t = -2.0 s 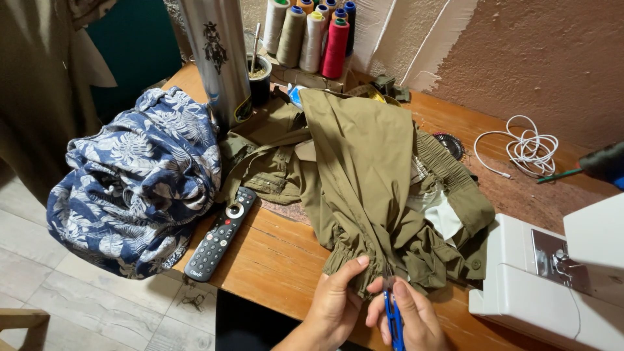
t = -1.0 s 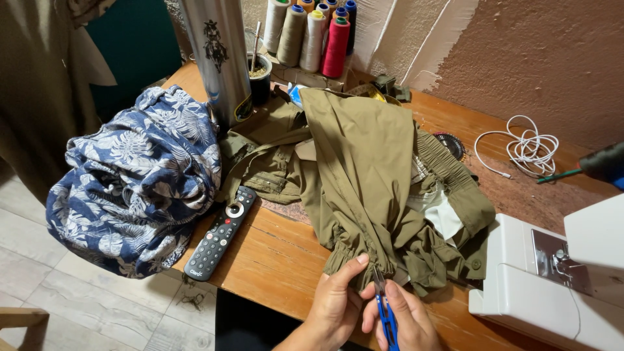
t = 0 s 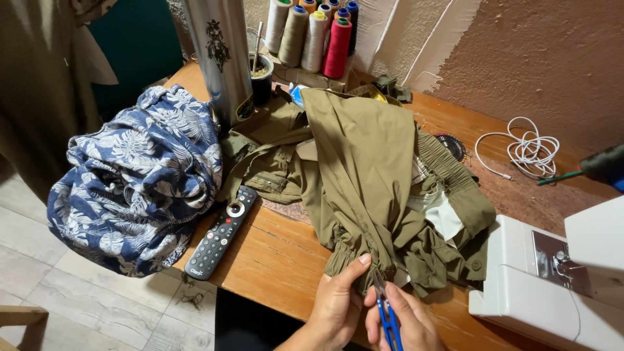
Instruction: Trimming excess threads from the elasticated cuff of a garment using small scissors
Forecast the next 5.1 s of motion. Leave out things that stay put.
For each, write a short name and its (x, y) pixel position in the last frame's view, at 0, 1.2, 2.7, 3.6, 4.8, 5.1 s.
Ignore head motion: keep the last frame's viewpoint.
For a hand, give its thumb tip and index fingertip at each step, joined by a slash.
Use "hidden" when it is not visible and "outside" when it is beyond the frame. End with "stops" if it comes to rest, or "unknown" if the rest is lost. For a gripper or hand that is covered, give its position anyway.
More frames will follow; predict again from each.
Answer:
left hand: (369, 257)/(365, 261) (370, 255)/(364, 269) (369, 257)/(361, 272) (370, 256)/(368, 270) (372, 256)/(361, 278) (372, 257)/(361, 268)

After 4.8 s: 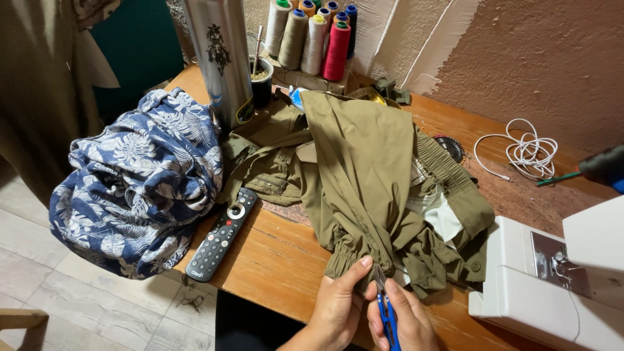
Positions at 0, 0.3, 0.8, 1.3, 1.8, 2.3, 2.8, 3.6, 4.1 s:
left hand: (371, 257)/(360, 279) (371, 258)/(361, 269) (370, 259)/(365, 264) (371, 258)/(369, 264) (371, 260)/(370, 254) (371, 259)/(370, 254) (372, 258)/(367, 263) (369, 258)/(365, 258) (368, 258)/(367, 247)

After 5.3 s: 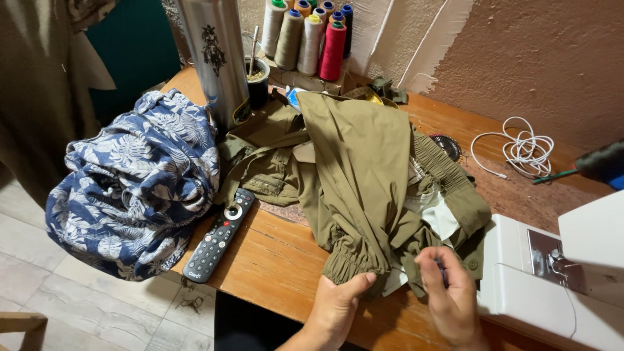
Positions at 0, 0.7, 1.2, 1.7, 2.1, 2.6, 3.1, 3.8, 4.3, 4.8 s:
blue thread snips: hidden (398, 280) (408, 267) (392, 276) (388, 275) (388, 275) (387, 275) (402, 285) (435, 309) (426, 280)
left hand: (374, 275)/(368, 248) (370, 277)/(366, 251) (367, 277)/(365, 248) (366, 278)/(367, 253) (367, 278)/(366, 253) (367, 278)/(366, 254) (367, 277)/(365, 254) (366, 276)/(366, 251) (366, 275)/(364, 250) (347, 270)/(355, 260)
right hand: (425, 260)/(416, 267) (390, 288)/(392, 272) (397, 275)/(403, 258) (382, 283)/(387, 269) (380, 282)/(385, 270) (382, 279)/(390, 275) (382, 278)/(390, 275) (371, 294)/(380, 276) (406, 310)/(409, 306) (397, 277)/(396, 268)

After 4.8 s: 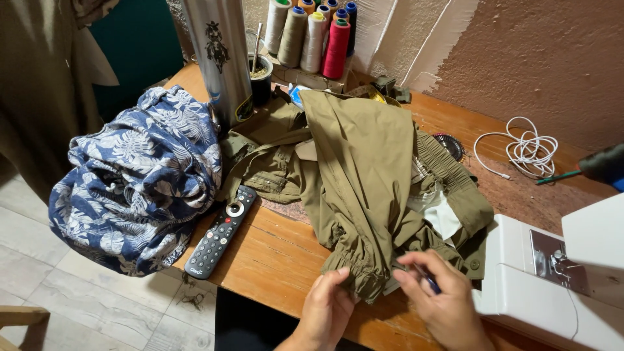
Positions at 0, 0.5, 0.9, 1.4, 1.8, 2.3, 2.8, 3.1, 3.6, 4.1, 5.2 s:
blue thread snips: (427, 280) (404, 271) (423, 275) (411, 316) (399, 323) (401, 323) (402, 321) (395, 319) (394, 319) (401, 302) (398, 310)
left hand: (348, 269)/(356, 260) (359, 278)/(360, 275) (373, 282)/(377, 268) (378, 280)/(377, 259) (379, 282)/(377, 264) (381, 283)/(380, 266) (381, 283)/(379, 265) (385, 280)/(376, 295) (379, 279)/(369, 279) (379, 279)/(379, 267) (378, 282)/(377, 267)
right hand: (398, 277)/(397, 268) (378, 263)/(379, 257) (414, 278)/(408, 262) (415, 289)/(390, 294) (401, 293)/(375, 313) (402, 291)/(377, 312) (402, 289)/(377, 310) (402, 294)/(377, 311) (389, 300)/(375, 305) (384, 304)/(388, 286) (398, 283)/(373, 272)

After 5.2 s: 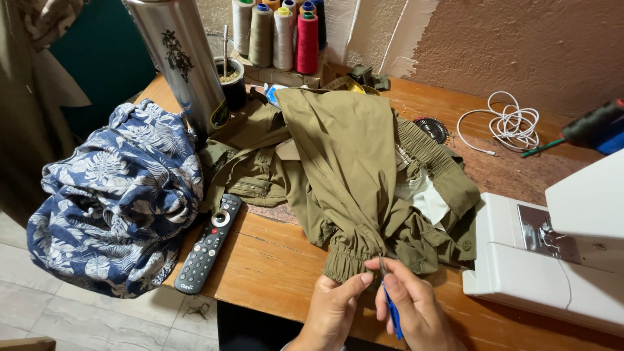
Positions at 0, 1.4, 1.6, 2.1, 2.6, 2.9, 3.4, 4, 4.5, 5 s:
blue thread snips: (391, 303) (384, 304) (380, 309) (380, 307) (380, 307) (379, 307) (398, 295) (398, 270) (406, 269) (405, 268)
left hand: (369, 277)/(367, 262) (350, 268)/(367, 280) (352, 268)/(356, 291) (348, 267)/(358, 282) (347, 266)/(351, 281) (347, 265)/(350, 278) (347, 257)/(352, 250) (352, 260)/(356, 250) (341, 253)/(347, 240) (348, 258)/(351, 253)
right hand: (388, 276)/(364, 267) (385, 271)/(363, 286) (379, 275)/(364, 296) (379, 272)/(356, 291) (379, 274)/(358, 293) (379, 273)/(357, 291) (398, 267)/(382, 269) (366, 274)/(378, 260) (383, 269)/(381, 263) (377, 267)/(377, 268)

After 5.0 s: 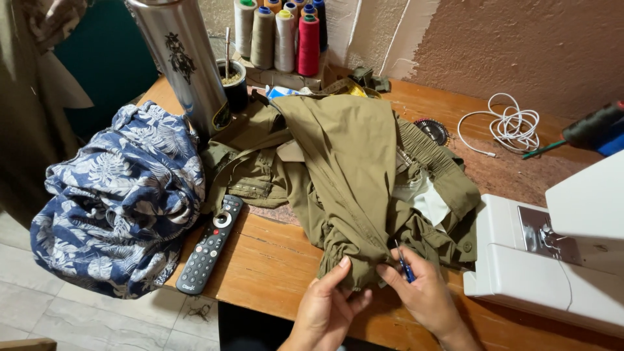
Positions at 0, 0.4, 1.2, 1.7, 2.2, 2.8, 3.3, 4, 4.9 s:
blue thread snips: (406, 269) (397, 273) (373, 323) (372, 321) (371, 320) (373, 318) stops
left hand: (349, 259)/(352, 254) (345, 259)/(354, 249) (347, 258)/(354, 282) (347, 258)/(353, 278) (347, 258)/(352, 274) (350, 259)/(353, 272) (344, 254)/(351, 263) stops
right hand: (378, 268)/(378, 269) (373, 272)/(366, 263) (375, 291)/(355, 308) (374, 290)/(354, 308) (371, 290)/(353, 303) (362, 295)/(361, 292) (377, 286)/(356, 307) stops

